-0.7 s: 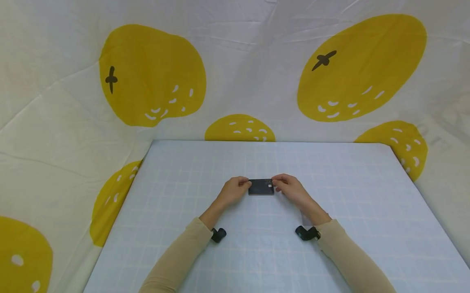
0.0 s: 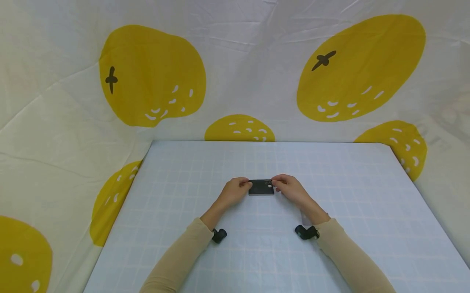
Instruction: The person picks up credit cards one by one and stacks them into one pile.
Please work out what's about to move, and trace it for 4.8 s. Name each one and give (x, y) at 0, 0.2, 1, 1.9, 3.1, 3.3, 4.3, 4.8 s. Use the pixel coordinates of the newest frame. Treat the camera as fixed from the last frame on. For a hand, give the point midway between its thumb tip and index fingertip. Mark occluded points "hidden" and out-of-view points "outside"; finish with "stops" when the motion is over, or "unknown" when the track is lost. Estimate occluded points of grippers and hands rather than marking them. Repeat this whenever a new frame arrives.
left hand: (250, 183) (250, 183) (245, 184) (248, 192) (305, 209) (306, 215) stops
right hand: (272, 181) (273, 181) (281, 181) (292, 187) (327, 203) (326, 209) (328, 219) (327, 217)

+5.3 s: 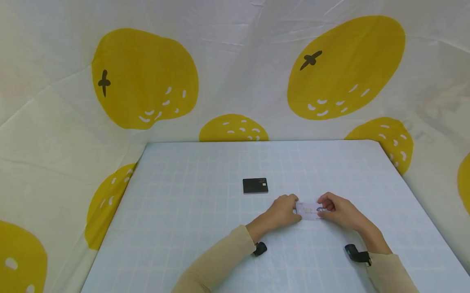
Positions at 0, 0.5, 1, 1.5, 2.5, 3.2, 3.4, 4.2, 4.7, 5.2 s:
pale lilac credit card: (309, 211) (309, 207) (304, 201) (291, 192) (257, 182) stops
left hand: (300, 211) (298, 206) (293, 196) (279, 186) (244, 177) stops
right hand: (319, 210) (321, 202) (318, 194) (306, 185) (271, 174) (268, 175) (268, 176) stops

